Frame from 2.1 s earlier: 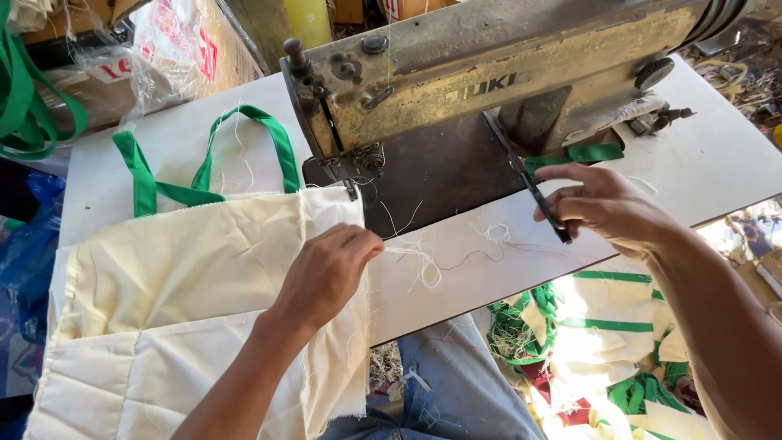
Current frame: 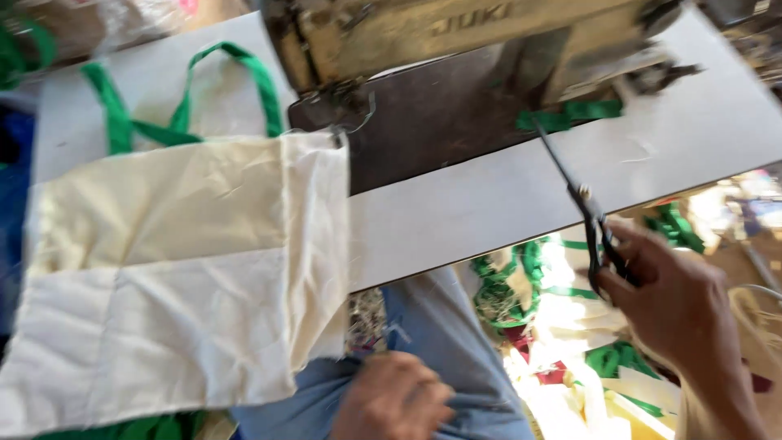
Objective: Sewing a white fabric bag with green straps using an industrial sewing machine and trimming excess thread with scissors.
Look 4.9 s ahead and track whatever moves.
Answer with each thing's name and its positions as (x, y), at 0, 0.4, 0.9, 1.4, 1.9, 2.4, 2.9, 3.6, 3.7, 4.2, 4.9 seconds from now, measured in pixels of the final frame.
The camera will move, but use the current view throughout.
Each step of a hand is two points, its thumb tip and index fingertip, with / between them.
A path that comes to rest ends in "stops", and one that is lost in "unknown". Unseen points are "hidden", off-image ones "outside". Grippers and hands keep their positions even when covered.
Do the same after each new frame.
cream and white fabric bag with green straps: (183, 260) (187, 266) (186, 269) (192, 285) (201, 285) (215, 292) (218, 290) (221, 292) (222, 294) (217, 298) (186, 298)
black-handled tailor scissors: (586, 205) (505, 134) stops
left hand: (452, 404)/(448, 390) (272, 359)/(276, 365) (225, 366)/(216, 347) (252, 409)/(275, 399) (287, 395)/(299, 397) (337, 401)/(335, 406) (354, 394)/(353, 401) (356, 402)/(361, 398) (355, 407)/(362, 399) (352, 399)/(359, 403) (241, 418)/(257, 405)
right hand: (591, 277)/(608, 227) (512, 188)/(513, 178) (264, 382)/(261, 357) (320, 418)/(317, 386) (348, 375)/(362, 353) (348, 396)/(353, 394) (359, 397)/(370, 401) (356, 406)/(355, 406) (354, 405)/(356, 410) (360, 422)/(352, 418) (458, 208)/(455, 198)

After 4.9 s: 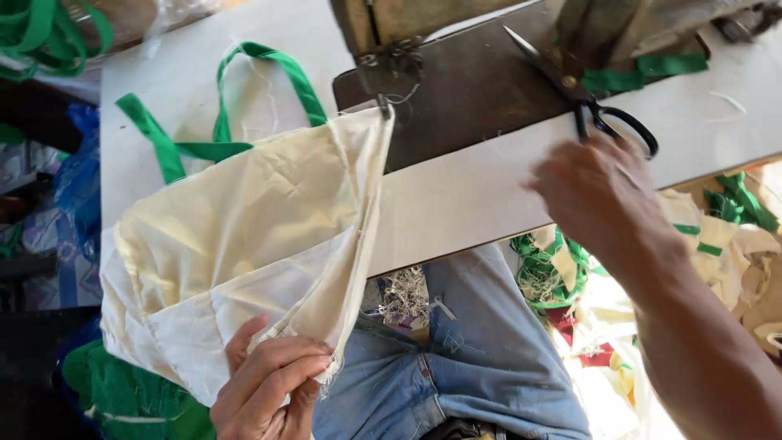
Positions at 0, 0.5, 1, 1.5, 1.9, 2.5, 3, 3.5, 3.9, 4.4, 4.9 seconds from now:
cream and white fabric bag with green straps: (250, 263) (231, 273) (150, 215) (195, 197) (206, 180) (206, 251) (222, 247) (217, 240) (216, 241) (213, 240) (219, 247)
left hand: (315, 373)/(326, 363) (282, 345)/(275, 345) (260, 308)/(276, 299) (159, 233)/(165, 232) (128, 180)/(139, 171) (321, 370)/(330, 369) (298, 364)/(290, 360) (301, 374)/(312, 365) (306, 376)/(323, 370) (334, 371)/(356, 368) (365, 370)/(383, 372)
right hand: (518, 174)/(515, 164) (361, 229)/(372, 229) (295, 392)/(293, 387) (299, 345)/(325, 285) (237, 417)/(226, 386) (378, 237)/(386, 230) (378, 229)/(383, 208) (362, 216)/(365, 208) (362, 220)/(361, 214) (367, 251)/(370, 238) (387, 290)/(392, 286)

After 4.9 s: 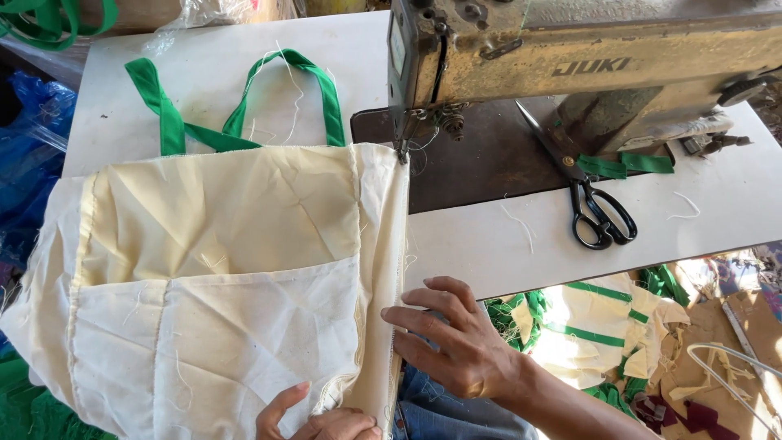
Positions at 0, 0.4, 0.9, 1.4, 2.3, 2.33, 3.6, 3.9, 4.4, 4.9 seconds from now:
cream and white fabric bag with green straps: (214, 276) (225, 271) (244, 276) (260, 276) (260, 207) (259, 205) (245, 164) (246, 170) (249, 173) (261, 167)
left hand: (357, 429)/(373, 431) (370, 421)/(386, 423) (386, 410)/(405, 410) (414, 298)/(405, 300) (398, 238)/(393, 239) (397, 231)/(392, 234) (399, 224)/(393, 224) (391, 233)/(380, 209) (374, 233)/(360, 231) (399, 240)/(382, 247)
right hand: (391, 343)/(398, 340) (398, 342)/(401, 335) (426, 332)/(414, 329) (430, 342)/(425, 342) (425, 254)/(416, 263) (424, 249)/(415, 259) (402, 213)/(394, 183) (396, 220)/(394, 213) (403, 228)/(403, 224) (409, 234)/(407, 230)

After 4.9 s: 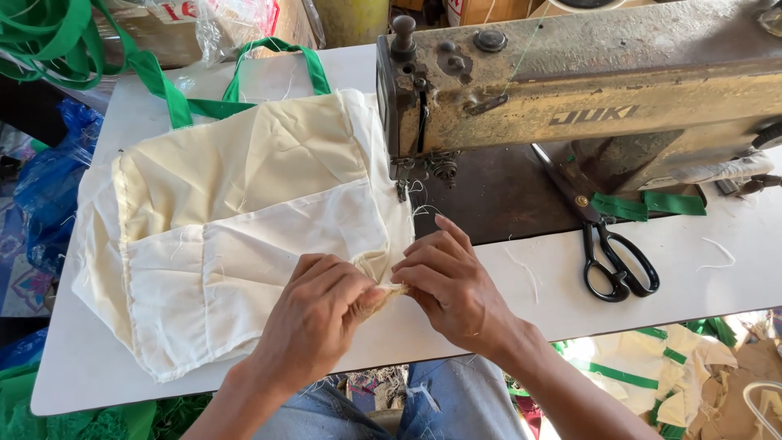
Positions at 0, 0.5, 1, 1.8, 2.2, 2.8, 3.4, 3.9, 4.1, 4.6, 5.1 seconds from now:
cream and white fabric bag with green straps: (244, 215) (233, 214) (243, 215) (257, 213) (250, 216) (261, 211) (258, 212) (258, 211) (259, 210) (258, 208) (242, 210)
loose white thread strands: hidden hidden hidden (427, 206) (445, 232) (461, 234) stops
left hand: (384, 292)/(367, 297) (372, 265)/(362, 279) (403, 330)/(406, 309) (356, 283)/(361, 279) (358, 293)/(361, 289) (376, 296)/(376, 289) (375, 297)/(374, 292) (392, 311)/(387, 305) (399, 315)/(395, 308) (404, 320)/(405, 309) (405, 328)/(405, 319)
right hand: (399, 282)/(396, 278) (400, 285)/(397, 285) (408, 298)/(414, 301) (404, 271)/(419, 251) (510, 260)/(512, 254) (430, 296)/(439, 299) (420, 304)/(416, 295) (419, 300)/(419, 295) (419, 299)/(418, 295) (439, 317)/(436, 316) (413, 316)/(402, 300)

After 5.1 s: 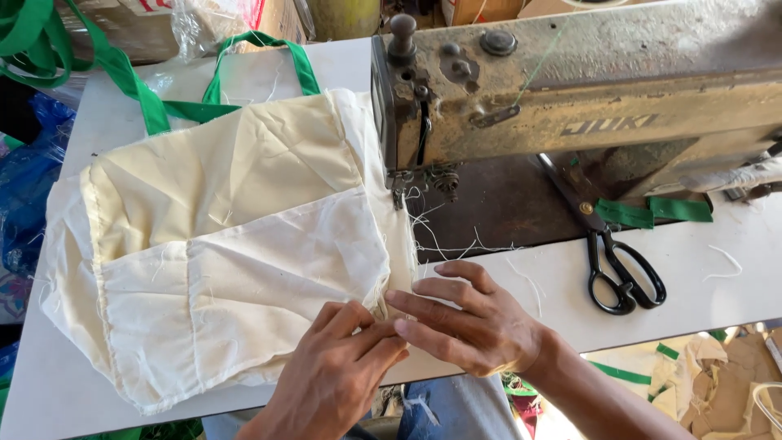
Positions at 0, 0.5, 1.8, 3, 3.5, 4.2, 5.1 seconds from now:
cream and white fabric bag with green straps: (230, 227) (227, 230) (234, 181) (228, 172) (232, 168) (237, 165) (236, 131)
left hand: (406, 348)/(406, 338) (425, 352)/(403, 338) (397, 294)/(402, 232) (381, 227)/(373, 247) (399, 252)/(384, 252) (406, 292)/(394, 240) (371, 253)/(387, 216)
right hand: (417, 340)/(405, 324) (419, 329)/(415, 319) (395, 258)/(400, 251) (402, 249)/(396, 237) (410, 273)/(412, 259) (416, 295)/(411, 260) (413, 265)/(401, 221)

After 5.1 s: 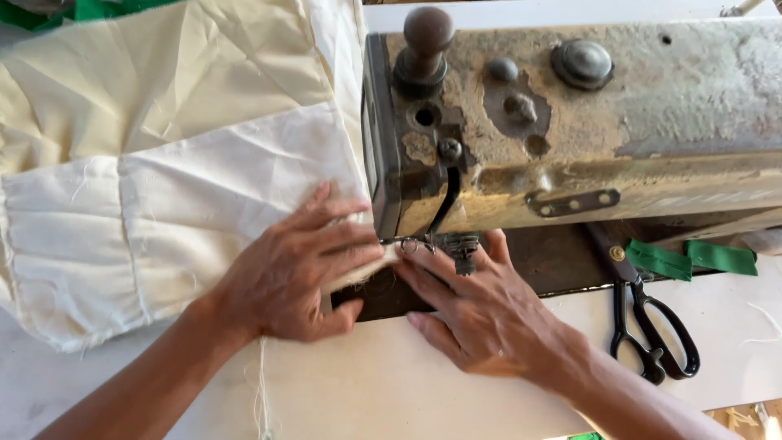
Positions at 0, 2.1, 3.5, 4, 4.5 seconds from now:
cream and white fabric bag with green straps: (177, 141) (167, 321) (197, 376) (194, 366) (199, 363)
loose white thread strands: hidden hidden (492, 325) (504, 337) hidden
left hand: (358, 304)/(380, 255) (225, 357)/(135, 345) (228, 439)/outside (227, 433)/outside (231, 429)/outside
right hand: (410, 319)/(396, 258) (748, 311)/(739, 356) (555, 363)/(534, 359) outside/(602, 397) outside

